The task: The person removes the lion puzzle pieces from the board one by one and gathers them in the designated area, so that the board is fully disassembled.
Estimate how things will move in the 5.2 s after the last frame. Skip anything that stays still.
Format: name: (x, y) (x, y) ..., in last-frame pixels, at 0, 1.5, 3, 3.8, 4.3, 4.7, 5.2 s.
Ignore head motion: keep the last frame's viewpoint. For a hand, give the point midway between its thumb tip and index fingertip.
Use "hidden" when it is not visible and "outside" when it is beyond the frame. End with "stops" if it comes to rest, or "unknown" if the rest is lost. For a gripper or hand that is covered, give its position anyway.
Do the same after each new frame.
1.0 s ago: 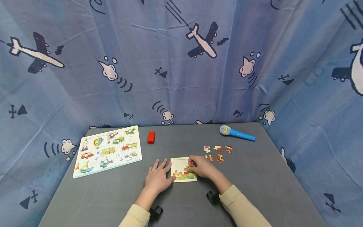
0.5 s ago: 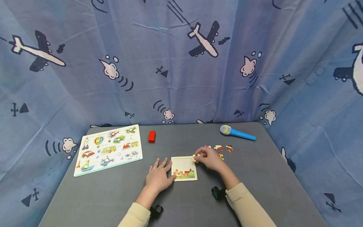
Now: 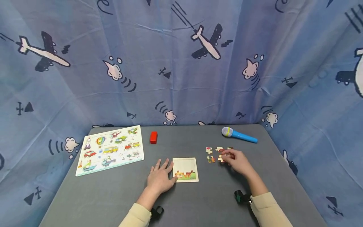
orange and red lion puzzle piece: (222, 158) hidden (233, 160) stops
yellow and green corner puzzle piece: (179, 175) (179, 175) (178, 175) (178, 174) (193, 168) (208, 168) (213, 170)
right hand: (227, 154) (221, 153) (184, 173) (183, 171) (198, 165) (213, 165) (219, 168)

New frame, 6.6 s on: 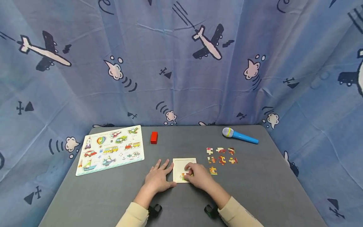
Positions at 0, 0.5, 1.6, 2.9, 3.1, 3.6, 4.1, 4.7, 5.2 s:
orange and green edge puzzle piece: (185, 177) (185, 176) (203, 168) (224, 170) (224, 170) (224, 170) (224, 170) (224, 170) hidden
right hand: (190, 173) (192, 176) (209, 166) (232, 167) (230, 164) (209, 165) (198, 173) (198, 173) unknown

